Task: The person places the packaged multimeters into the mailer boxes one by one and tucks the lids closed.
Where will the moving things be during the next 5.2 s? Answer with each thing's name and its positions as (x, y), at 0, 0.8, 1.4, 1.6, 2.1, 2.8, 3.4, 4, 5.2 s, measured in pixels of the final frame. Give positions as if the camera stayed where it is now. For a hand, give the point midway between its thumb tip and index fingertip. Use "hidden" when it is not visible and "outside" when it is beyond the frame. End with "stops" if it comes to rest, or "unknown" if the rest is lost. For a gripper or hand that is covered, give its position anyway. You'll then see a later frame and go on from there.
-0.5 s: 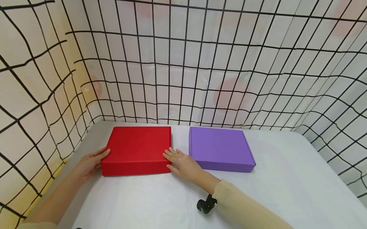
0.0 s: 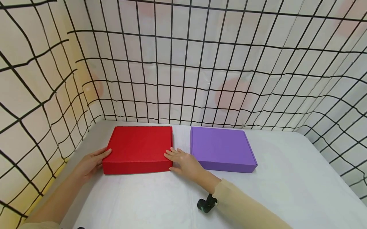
left hand: (113, 148) (113, 148) (113, 148) (113, 148) (113, 148) (114, 148) (115, 151) (114, 158) (113, 160)
right hand: (169, 161) (170, 160) (170, 160) (169, 159) (169, 147) stops

